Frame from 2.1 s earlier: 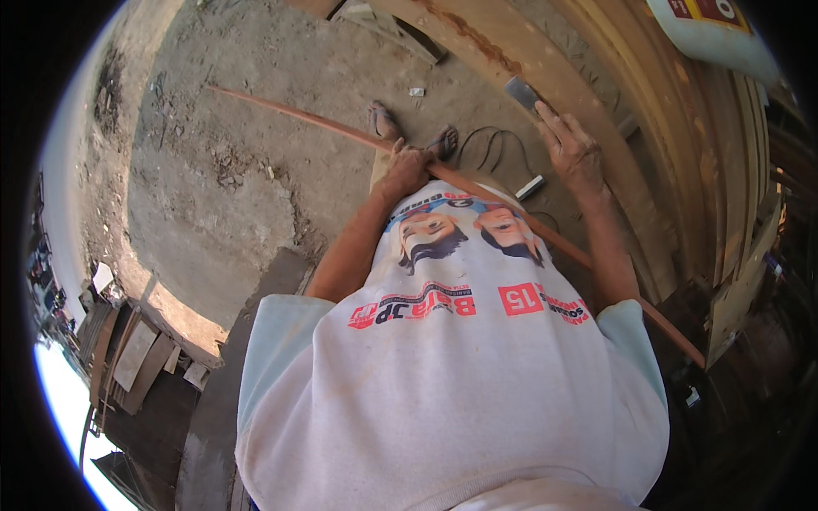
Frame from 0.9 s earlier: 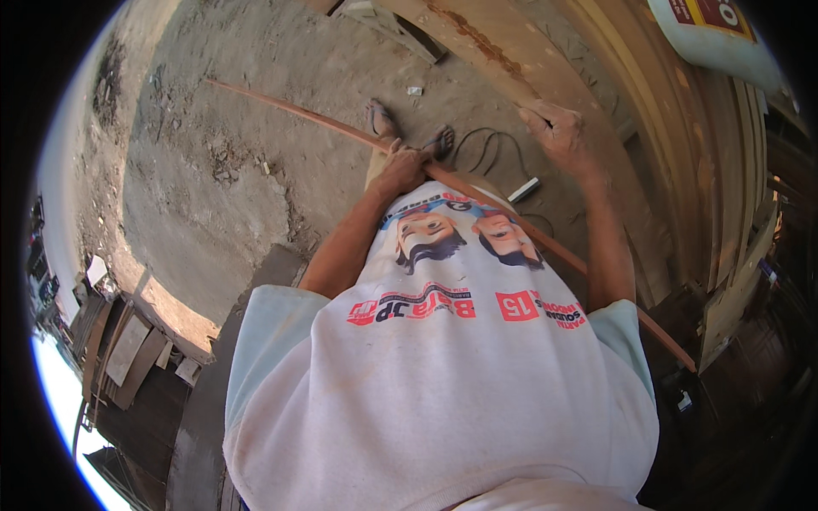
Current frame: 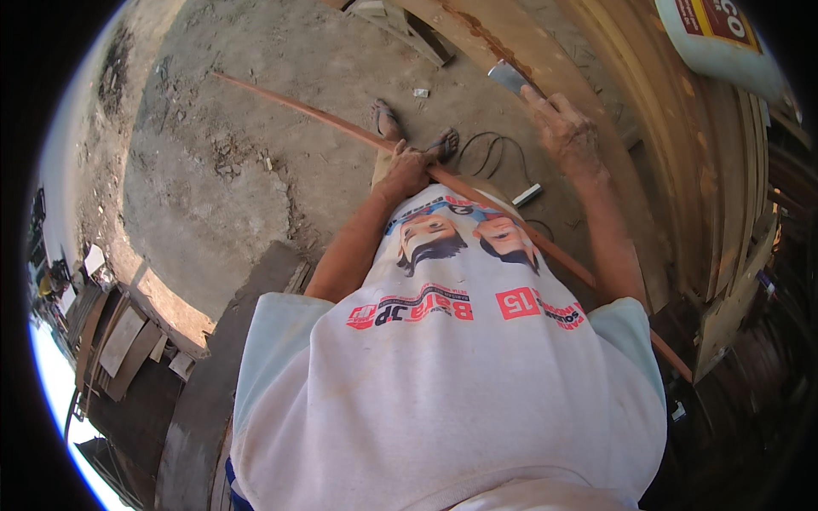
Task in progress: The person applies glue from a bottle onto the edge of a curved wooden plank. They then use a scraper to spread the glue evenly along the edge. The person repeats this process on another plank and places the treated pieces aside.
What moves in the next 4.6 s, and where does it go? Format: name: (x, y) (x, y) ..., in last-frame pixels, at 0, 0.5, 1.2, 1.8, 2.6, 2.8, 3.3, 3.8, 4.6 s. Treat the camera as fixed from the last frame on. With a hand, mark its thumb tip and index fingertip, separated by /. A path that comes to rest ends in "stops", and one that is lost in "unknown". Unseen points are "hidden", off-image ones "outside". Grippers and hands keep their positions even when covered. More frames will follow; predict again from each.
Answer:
long thin reddish wooden strip: (441, 174) (441, 173) (446, 172) (446, 165) (433, 124) (442, 116) (475, 97) (486, 97) (607, 146)
metal scraper with wooden handle: (524, 89) (535, 98) (499, 62) (505, 155) (512, 143) (516, 142) (515, 118) (514, 112) (500, 69)
long wooden plank with rough dark edge: (530, 61) (530, 61) (530, 61) (530, 61) (485, 17) (492, 7) outside (535, 3) (581, 84)
left hand: (429, 173)/(433, 167) (428, 171)/(438, 160) (432, 171)/(442, 155) (435, 168)/(439, 160) outside/(427, 0) outside/(419, 8) outside outside outside
right hand: (543, 114)/(527, 88) (548, 122)/(536, 100) (510, 87)/(501, 63) (506, 164)/(518, 165) (512, 156)/(531, 150) (521, 154)/(538, 146) (525, 130)/(547, 122) (531, 123)/(550, 119) (515, 84)/(531, 77)

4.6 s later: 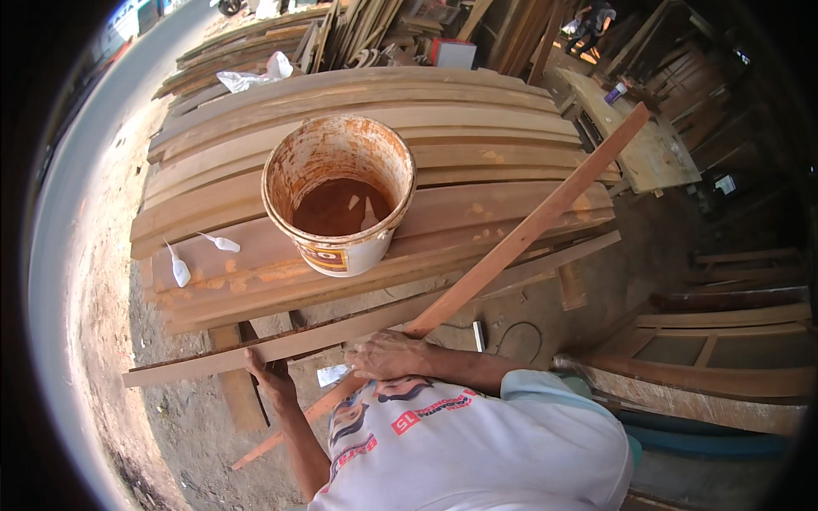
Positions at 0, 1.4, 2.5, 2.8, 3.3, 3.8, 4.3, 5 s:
long thin reddish wooden strip: (428, 322) (357, 398) (364, 412) (408, 423) (415, 444) (418, 452) (416, 446) (404, 457)
metal scraper with wooden handle: (348, 370) (250, 246) (254, 254) stops
long wooden plank with rough dark edge: (377, 319) (304, 356) stops
small white glue bottle: (224, 243) (224, 243) (224, 243) (224, 243) (224, 243) (224, 243) (414, 315) (353, 424)
left hand: (246, 354)/(251, 343) (357, 410)/(340, 403) (379, 417)/(366, 410) (411, 431)/(393, 424) (446, 443)/(431, 437) (449, 441)/(438, 434) (442, 432)/(436, 430) (442, 455)/(427, 448)
right hand: (359, 376)/(359, 359) (251, 275)/(245, 246) (343, 417)/(340, 408) (381, 415)/(384, 404) (432, 356)/(437, 353) (413, 321)/(418, 316) (409, 320)/(412, 310) (350, 424)/(351, 418)

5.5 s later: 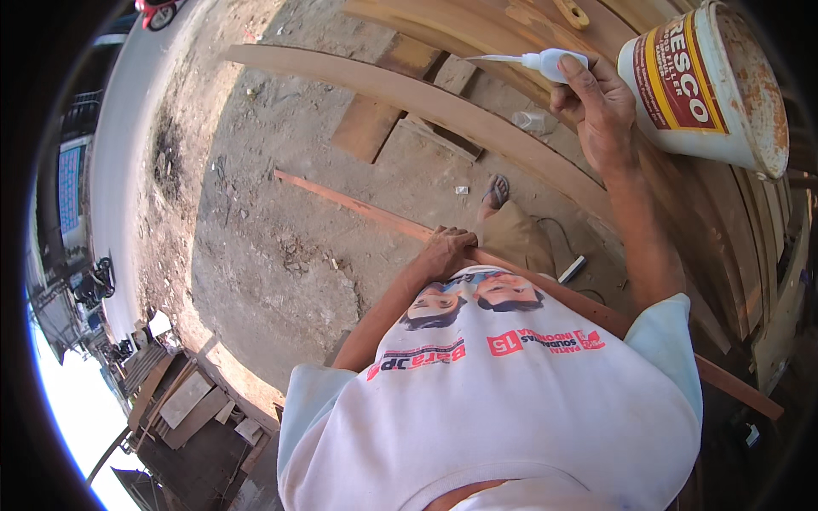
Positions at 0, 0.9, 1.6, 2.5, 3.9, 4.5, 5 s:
long thin reddish wooden strip: (470, 253) (452, 223) stops
small white glue bottle: (553, 63) (549, 84) (552, 91) (551, 93) (567, 101) (572, 105) (585, 116)
left hand: (476, 267)/(471, 248) (497, 244)/(491, 236) (505, 245)/(494, 235) (509, 240)/(496, 233) (499, 239)/(493, 231) (505, 239)/(496, 232) (506, 242)/(494, 233)
right hand: (568, 65)/(555, 62) (547, 105)/(552, 106) (550, 112)/(555, 109) (545, 117)/(553, 110) (559, 126)/(566, 120) (565, 130)/(573, 126) (581, 140)/(588, 138)

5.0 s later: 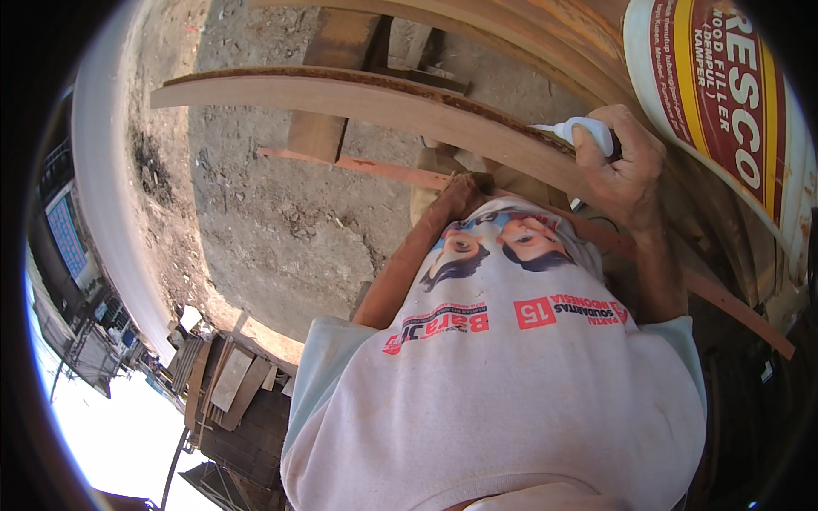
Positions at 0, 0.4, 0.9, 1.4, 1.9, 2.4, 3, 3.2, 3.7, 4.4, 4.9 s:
small white glue bottle: (583, 133) (573, 129) (589, 141) (516, 90) (487, 87) (473, 78) (484, 92) (444, 74) (395, 63) (355, 48) outside
right hand: (580, 129)/(588, 125) (571, 128)/(580, 121) (587, 138)/(595, 134) (515, 92)/(526, 84) (489, 92)/(502, 81) (475, 86)/(487, 74) (484, 93)/(500, 85) (449, 81)/(462, 71) (397, 67)/(407, 56) (366, 46)/(381, 41) outside

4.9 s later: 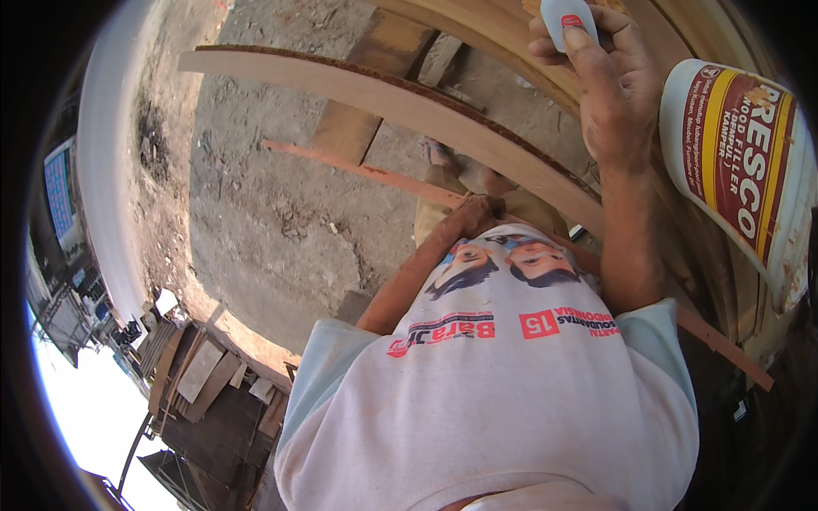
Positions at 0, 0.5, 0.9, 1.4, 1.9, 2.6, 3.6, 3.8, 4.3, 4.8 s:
long thin reddish wooden strip: (460, 202) (458, 199) (454, 199) (492, 208) (484, 237) (191, 424) (233, 462) (240, 467) (237, 488) (228, 477)
small white glue bottle: (566, 19) outside outside outside stops
left hand: (504, 225)/(498, 213) (503, 221)/(500, 210) (500, 221)/(505, 210) (491, 218)/(495, 204) (478, 264)/(456, 230) (207, 454)/(179, 428) unknown
right hand: (576, 22)/(565, 7) outside outside (470, 22)/outside (391, 426)/(388, 399) (322, 368)/(312, 349) (334, 306)/(330, 287) (325, 302)/(321, 284) (271, 332)/(266, 318) (254, 336)/(251, 327)

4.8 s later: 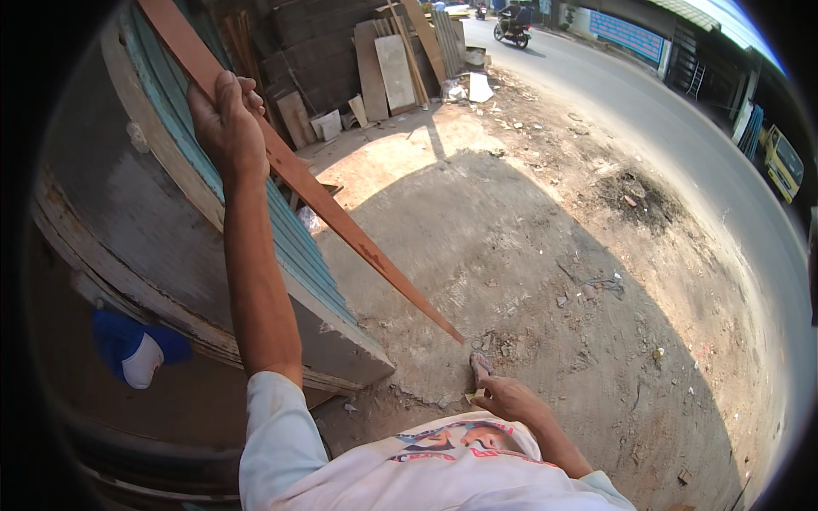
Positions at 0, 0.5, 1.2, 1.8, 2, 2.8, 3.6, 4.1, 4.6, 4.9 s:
long thin reddish wooden strip: (256, 128) (271, 86) (239, 109) (284, 141) (284, 141) (284, 141) hidden hidden hidden hidden
left hand: (227, 75)/(226, 66) (289, 81)/(268, 72) (258, 108)/(241, 106) (282, 145)/(217, 165) (374, 282)/(328, 288) outside/(463, 501) outside unknown
right hand: (476, 400)/(484, 388) (459, 296)/(466, 286) (428, 283)/(426, 274) (456, 304)/(452, 295) (463, 295)/(452, 278) (463, 354)/(466, 347) (310, 486)/(309, 477) outside outside outside

